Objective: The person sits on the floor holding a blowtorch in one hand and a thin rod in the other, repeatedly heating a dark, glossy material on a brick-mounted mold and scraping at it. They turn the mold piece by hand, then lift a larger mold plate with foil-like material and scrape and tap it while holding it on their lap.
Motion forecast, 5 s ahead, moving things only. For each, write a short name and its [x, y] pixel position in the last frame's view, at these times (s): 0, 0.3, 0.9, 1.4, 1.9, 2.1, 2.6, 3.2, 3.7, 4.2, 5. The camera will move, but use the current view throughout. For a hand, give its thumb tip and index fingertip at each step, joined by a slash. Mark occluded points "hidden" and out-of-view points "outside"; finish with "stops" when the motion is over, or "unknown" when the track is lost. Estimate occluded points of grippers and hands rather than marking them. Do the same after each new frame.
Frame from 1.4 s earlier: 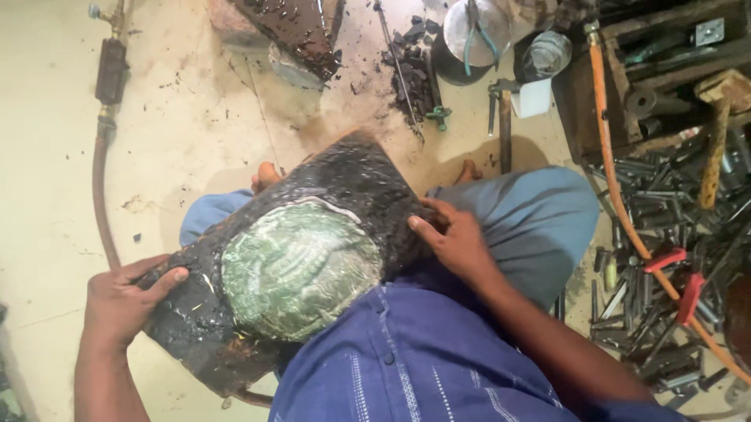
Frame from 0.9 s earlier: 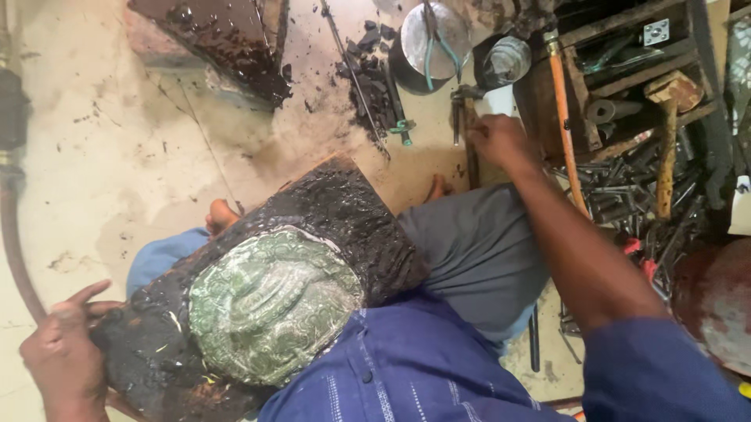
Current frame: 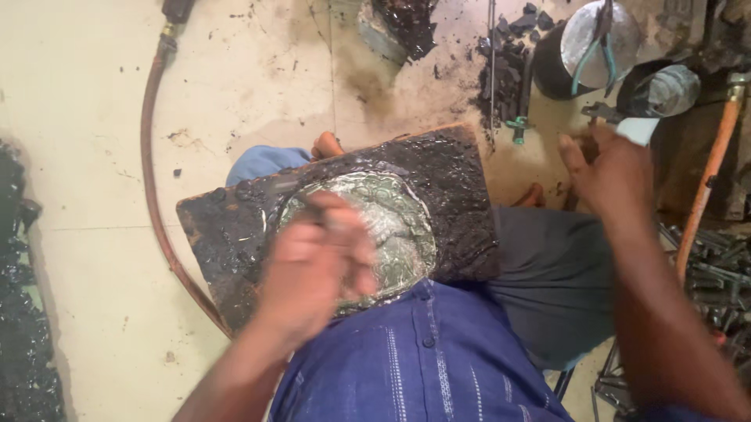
small wooden-handled hammer: [589, 152] [587, 152] [644, 179] [538, 203] [544, 175] [505, 183] [639, 178] [554, 159] [664, 152] [577, 142] [693, 140]
short dark metal chisel: [310, 205] [142, 235] [279, 142] [420, 126] [417, 137] [411, 141] [413, 146] stops
left hand: [346, 210]/[364, 217] [178, 227]/[168, 205] [308, 147]/[308, 145] [437, 151]/[420, 137] [430, 152]/[413, 142] [429, 156]/[413, 143] [423, 160]/[414, 146] [423, 159]/[420, 142] [424, 163]/[415, 148] [426, 163]/[414, 146] [421, 164]/[410, 153]
right hand: [554, 158]/[572, 147] [563, 192]/[598, 187] [656, 211]/[670, 194] [536, 246]/[539, 220] [534, 221]/[540, 177] [521, 227]/[519, 188] [587, 204]/[568, 207] [549, 199]/[543, 183] [608, 174]/[590, 174] [555, 200]/[544, 212] [611, 195]/[593, 189]

